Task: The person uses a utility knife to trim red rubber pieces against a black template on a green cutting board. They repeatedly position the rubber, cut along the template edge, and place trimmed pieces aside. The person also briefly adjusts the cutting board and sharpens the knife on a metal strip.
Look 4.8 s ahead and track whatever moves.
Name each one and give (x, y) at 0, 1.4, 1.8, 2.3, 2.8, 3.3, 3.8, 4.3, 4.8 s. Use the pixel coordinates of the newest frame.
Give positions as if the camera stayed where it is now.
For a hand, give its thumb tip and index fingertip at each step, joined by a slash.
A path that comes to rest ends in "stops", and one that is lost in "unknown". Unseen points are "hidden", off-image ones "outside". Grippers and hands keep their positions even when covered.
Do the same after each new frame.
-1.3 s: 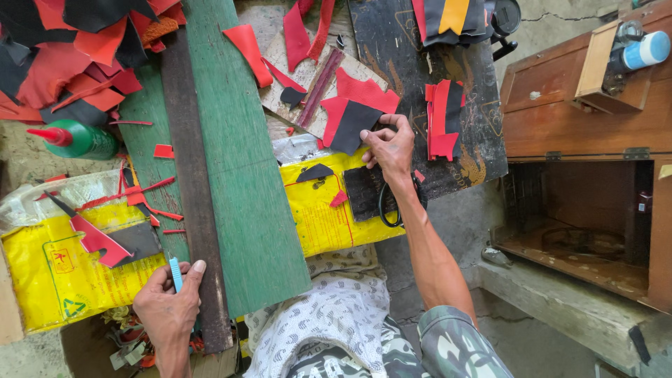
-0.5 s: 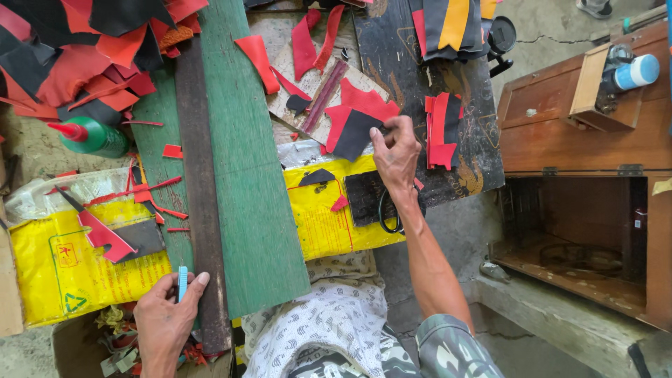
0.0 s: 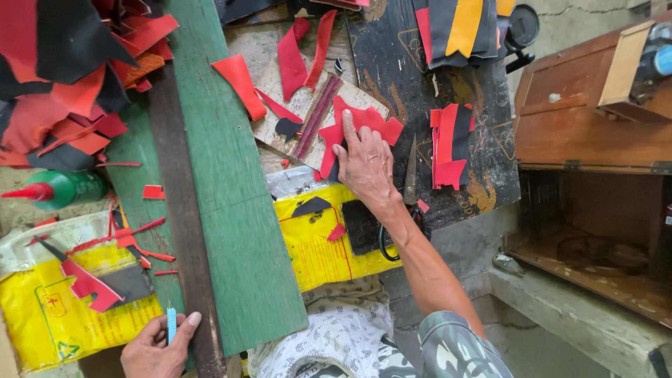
red and black rubber piece: (357, 128) (370, 131) (371, 133) (363, 135) (362, 135) (359, 134) (355, 135) stops
right hand: (336, 150)/(347, 112) (375, 180)/(371, 172) (390, 153)/(399, 131) (387, 130)/(397, 105) (390, 127)/(394, 107) (396, 118)/(395, 113) (386, 127)/(387, 114) stops

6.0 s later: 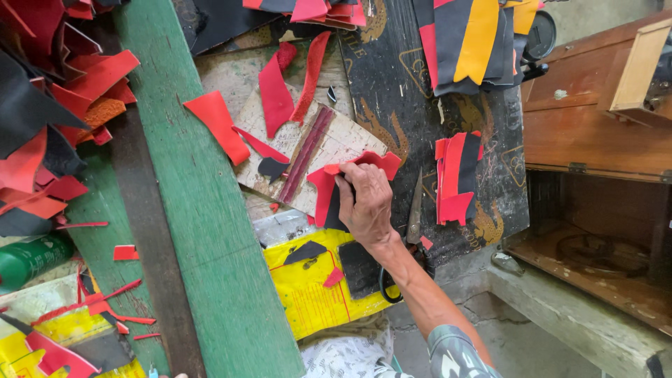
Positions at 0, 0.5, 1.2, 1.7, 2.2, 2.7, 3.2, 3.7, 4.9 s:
light blue utility knife: hidden hidden outside (156, 375) (158, 374) (154, 373) (152, 369) (152, 370) (160, 364)
right hand: (341, 175)/(344, 164) (340, 179)/(339, 153) (340, 195)/(340, 151) (358, 177)/(365, 139) (363, 151)/(374, 144) (365, 146)/(371, 140) (368, 143)/(361, 138) (371, 146)/(358, 139) (358, 164)/(360, 140)

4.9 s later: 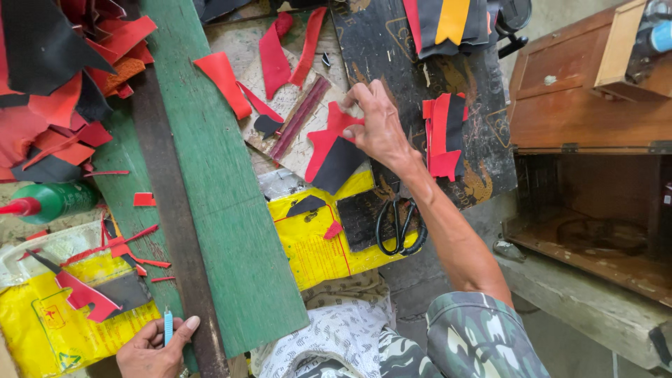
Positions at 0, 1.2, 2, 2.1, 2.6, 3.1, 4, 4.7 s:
red and black rubber piece: (335, 145) (344, 120) (348, 127) (347, 127) (389, 122) (348, 100) (347, 115) (348, 114)
light blue utility knife: (168, 327) (174, 313) (175, 312) (175, 313) hidden hidden hidden hidden
left hand: (191, 321)/(181, 324) (198, 307)/(189, 311) (196, 312)/(171, 306) (192, 313)/(169, 306) (188, 292)/(162, 281) (330, 114)/(325, 94) (320, 124)/(319, 107) (323, 126)/(322, 110)
right hand: (349, 129)/(349, 104) (377, 143)/(378, 133) (372, 153)/(378, 140) (371, 154)/(378, 140) (414, 109)/(426, 72) (384, 53)/(384, 26) (379, 101)/(377, 82) (373, 98)/(377, 80)

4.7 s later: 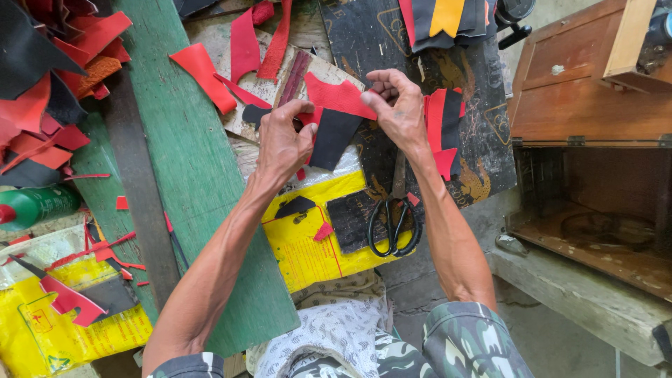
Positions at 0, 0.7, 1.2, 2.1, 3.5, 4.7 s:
red and black rubber piece: (336, 113) (336, 115) (333, 100) (333, 84) (312, 112) (312, 112)
long dark metal strip: (147, 212) (147, 212) (147, 212) (147, 212) (166, 211) (183, 235)
left hand: (311, 126)/(310, 108) (318, 130)/(316, 109) (320, 147)/(310, 119) (191, 349)/(186, 344) (222, 324)/(197, 320) (216, 336)/(205, 333)
right hand: (363, 96)/(367, 77) (358, 104)/(364, 77) (344, 125)/(345, 86) (334, 107)/(332, 65) (184, 209)/(175, 173) (191, 228)/(180, 205)

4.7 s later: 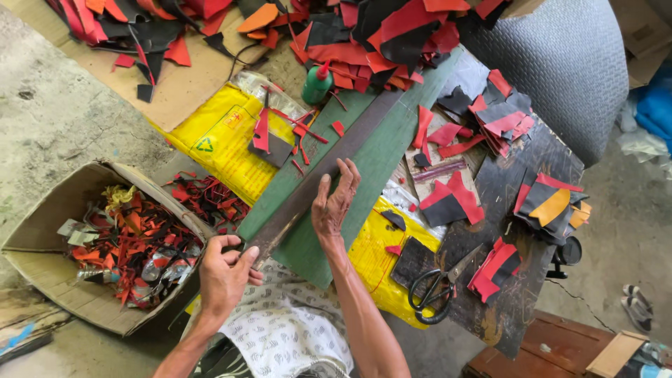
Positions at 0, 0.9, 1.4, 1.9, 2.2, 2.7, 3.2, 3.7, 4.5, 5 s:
long dark metal strip: (323, 175) (327, 161) (326, 154) (320, 160) (326, 152) (333, 152) stops
thin dark metal tool: hidden (283, 225) (286, 208) (286, 208) (285, 208) (289, 205) hidden hidden hidden hidden
left hand: (254, 249)/(243, 241) (266, 228)/(252, 239) (278, 226)/(263, 227) (275, 220)/(259, 224) (275, 216)/(259, 223) (272, 218)/(261, 226) (225, 257)/(203, 259) (232, 262)/(225, 263) (237, 257)/(233, 262) (235, 260)/(227, 262)
right hand: (327, 177)/(340, 162) (314, 183)/(313, 169) (300, 208)/(297, 169) (297, 205)/(294, 169) (296, 199)/(296, 168) (286, 228)/(280, 218) (233, 236)/(232, 228) (219, 231)/(218, 229) (238, 242)/(236, 243) (233, 243)/(231, 244)

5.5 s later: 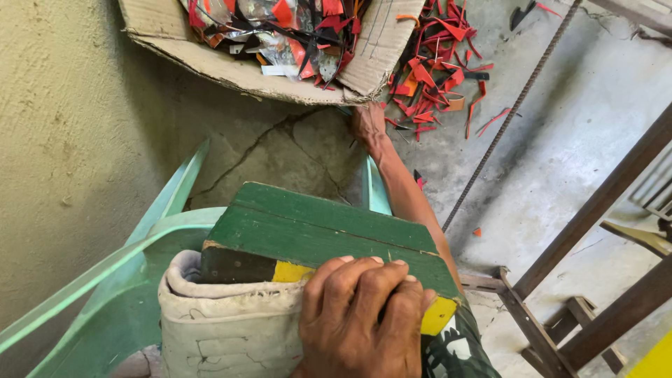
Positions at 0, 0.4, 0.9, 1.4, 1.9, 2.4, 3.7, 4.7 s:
light blue utility knife: (376, 122) (399, 129) (485, 212) outside outside outside outside outside
left hand: (432, 292)/(411, 283) (425, 278)/(406, 273) (422, 233)/(404, 225) outside outside outside outside outside
right hand: (351, 107)/(348, 90) (405, 134)/(406, 137) (473, 253)/(469, 239) outside outside outside outside outside

